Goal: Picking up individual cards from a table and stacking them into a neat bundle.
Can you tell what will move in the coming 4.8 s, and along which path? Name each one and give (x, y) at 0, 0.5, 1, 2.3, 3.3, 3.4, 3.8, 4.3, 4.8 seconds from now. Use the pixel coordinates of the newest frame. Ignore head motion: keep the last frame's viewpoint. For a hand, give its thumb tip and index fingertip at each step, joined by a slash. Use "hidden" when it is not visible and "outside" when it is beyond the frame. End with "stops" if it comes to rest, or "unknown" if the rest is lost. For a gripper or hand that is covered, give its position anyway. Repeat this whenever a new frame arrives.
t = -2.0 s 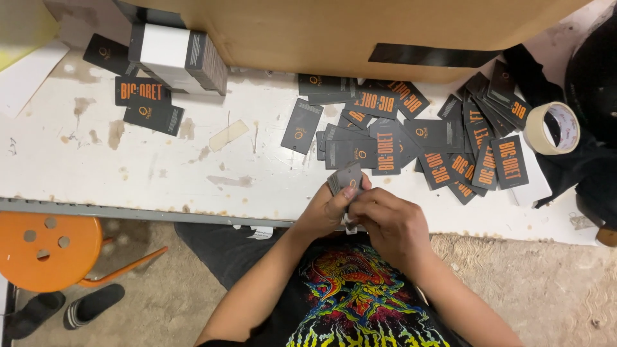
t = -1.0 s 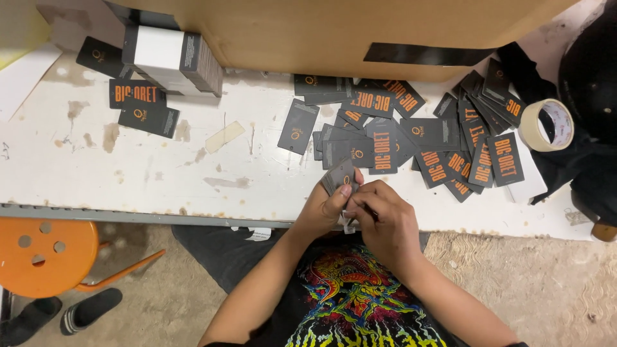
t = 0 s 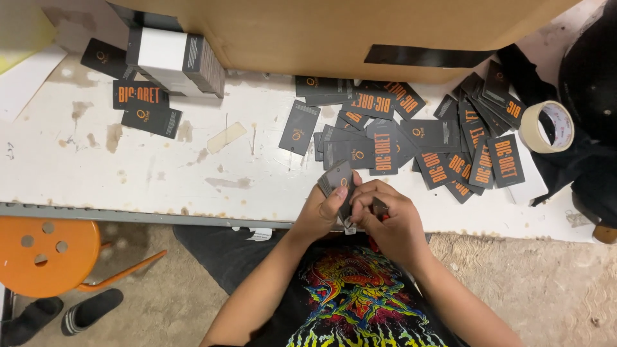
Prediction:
red utility knife: (377, 224) (372, 225) (371, 222) (375, 225) hidden hidden hidden (550, 212) (523, 199)
left hand: (345, 184)/(360, 181) (341, 181)/(360, 180) (341, 178)/(358, 178) (348, 181)/(362, 178) (341, 181)/(361, 185) (340, 182)/(360, 184) (341, 182)/(361, 186) (339, 186)/(353, 175) (332, 183)/(335, 158)
right hand: (347, 209)/(355, 216) (350, 205)/(358, 212) (346, 203)/(354, 206) (349, 210)/(357, 212) (452, 232)/(473, 218) (455, 230)/(473, 221) (449, 230)/(454, 228) (483, 209)/(542, 159) (467, 181)/(476, 144)

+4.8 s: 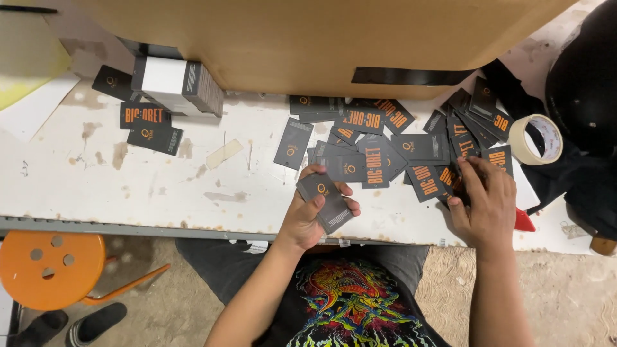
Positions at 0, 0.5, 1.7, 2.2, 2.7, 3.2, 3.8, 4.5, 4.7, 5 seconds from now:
stack of black cards: (325, 201) (325, 199) (330, 198) (330, 194) (325, 205) (330, 212) (319, 200) (323, 303) (294, 284) (260, 279)
red utility knife: (511, 212) (502, 205) (584, 171) (572, 194) stops
black card with orange ring logo: (314, 104) (314, 104) (314, 104) (314, 104) (314, 104) (314, 104) (314, 104) (314, 104) (314, 104) (301, 109)
left hand: (320, 198)/(325, 174) (323, 197)/(325, 157) (327, 193)/(342, 179) (327, 194)/(336, 175) (334, 213)/(339, 186) (329, 233)/(353, 195) (312, 197)/(335, 184) (342, 304)/(345, 271) (326, 308)/(332, 269) (287, 304)/(286, 275)
right hand: (453, 195)/(461, 159) (459, 192)/(482, 170) (594, 187)/(597, 179) (501, 183)/(529, 170) (430, 216)/(432, 220) (338, 235)/(335, 228) (355, 269)/(357, 273) (305, 317)/(303, 290) (296, 311)/(269, 313) (316, 157)/(297, 131)

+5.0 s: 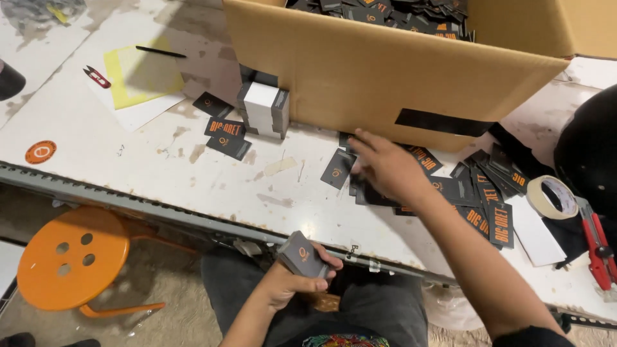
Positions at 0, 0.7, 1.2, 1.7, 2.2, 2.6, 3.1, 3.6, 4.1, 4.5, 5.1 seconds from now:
stack of black cards: (303, 257) (291, 238) (318, 195) (346, 195) (365, 203) (362, 208) (339, 193) (345, 193) (362, 210) (357, 213) (363, 206)
black card with orange ring logo: (349, 141) (379, 179) (387, 171) (352, 200) hidden hidden hidden hidden hidden hidden hidden
black card with orange ring logo: (378, 196) (378, 196) (378, 196) (378, 196) (378, 196) (378, 196) (383, 177) (353, 197) hidden hidden hidden
left hand: (326, 284)/(326, 260) (306, 259)/(314, 229) (343, 210)/(336, 183) (374, 216)/(361, 181) (388, 229)/(385, 206) (380, 227)/(382, 203) (359, 204)/(351, 181) (368, 205)/(359, 181) (382, 227)/(378, 203) (369, 206)/(369, 198) (380, 221)/(373, 206)
right hand: (363, 166)/(352, 142) (385, 192)/(381, 187) (390, 181)/(388, 174) (360, 209)/(351, 195) (374, 224)/(381, 211) (368, 232)/(378, 211) (393, 187)/(393, 173) (364, 208)/(364, 198) (362, 220)/(377, 207) (362, 224)/(369, 206) (357, 220)/(372, 204)

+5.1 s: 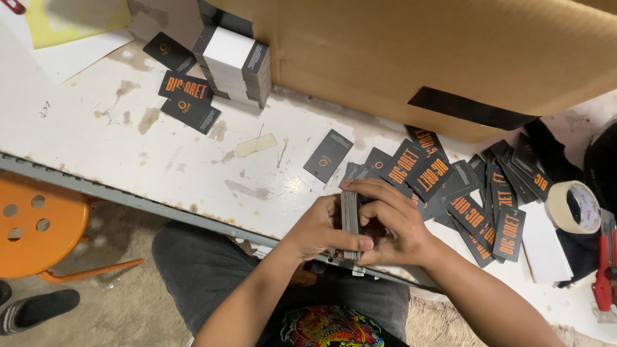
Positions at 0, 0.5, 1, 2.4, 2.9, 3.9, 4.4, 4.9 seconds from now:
stack of black cards: (351, 225) (332, 203) (334, 203) (340, 215) (337, 212) (346, 216) (350, 227) (320, 211)
left hand: (371, 244)/(364, 219) (351, 217)/(352, 191) (356, 216)/(351, 188) (350, 224)/(366, 198) (346, 216)/(359, 195) (357, 234)/(368, 210) (364, 242)/(370, 215) (330, 220)/(347, 191)
right hand: (340, 253)/(363, 226) (429, 158)/(437, 145) (430, 148)/(439, 135) (358, 269)/(364, 184) (360, 229)/(361, 212) (353, 246)/(358, 216) (347, 260)/(373, 233) (357, 189)/(333, 152)

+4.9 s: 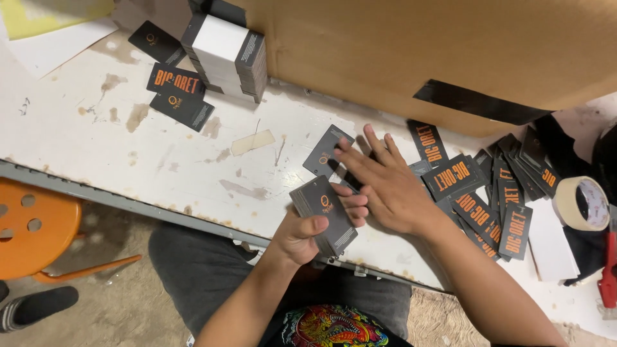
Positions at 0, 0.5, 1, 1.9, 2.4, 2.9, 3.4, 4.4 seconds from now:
stack of black cards: (323, 214) (333, 214) (334, 213) (335, 207) (357, 229) (327, 203) (330, 205) (337, 202)
black card with orange ring logo: (328, 150) (375, 163) hidden hidden hidden hidden hidden hidden
left hand: (333, 224)/(351, 192) (344, 224)/(355, 193) (347, 223)/(357, 189) (355, 218)/(358, 183) (372, 242)/(376, 211) (341, 209)/(348, 185) (344, 213)/(349, 184) (365, 219)/(350, 182)
right hand: (363, 192)/(336, 151) (395, 163)/(392, 162) (411, 152)/(408, 145) (361, 219)/(348, 205) (353, 266)/(379, 230) (393, 188)/(396, 171) (414, 173)/(407, 159) (386, 183)/(377, 185)

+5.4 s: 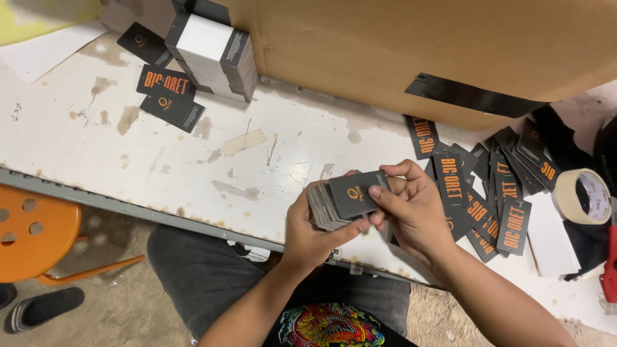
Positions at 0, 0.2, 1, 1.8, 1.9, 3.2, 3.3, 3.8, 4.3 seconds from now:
stack of black cards: (328, 204) (327, 203) (327, 204) (349, 221) (348, 220) (332, 206) (342, 208) (334, 207) (358, 218)
left hand: (371, 233)/(349, 193) (365, 222)/(341, 183) (357, 220)/(338, 183) (371, 249)/(371, 207) (372, 242)/(372, 202) (368, 229)/(349, 188) (373, 224)/(351, 187) (365, 219)/(339, 181) (379, 225)/(373, 203)
right hand: (374, 191)/(382, 174) (359, 199)/(366, 187) (384, 196)/(384, 177) (363, 237)/(374, 193) (367, 280)/(358, 180) (378, 184)/(378, 165) (371, 187)/(375, 174) (356, 202)/(365, 199) (387, 274)/(379, 156)

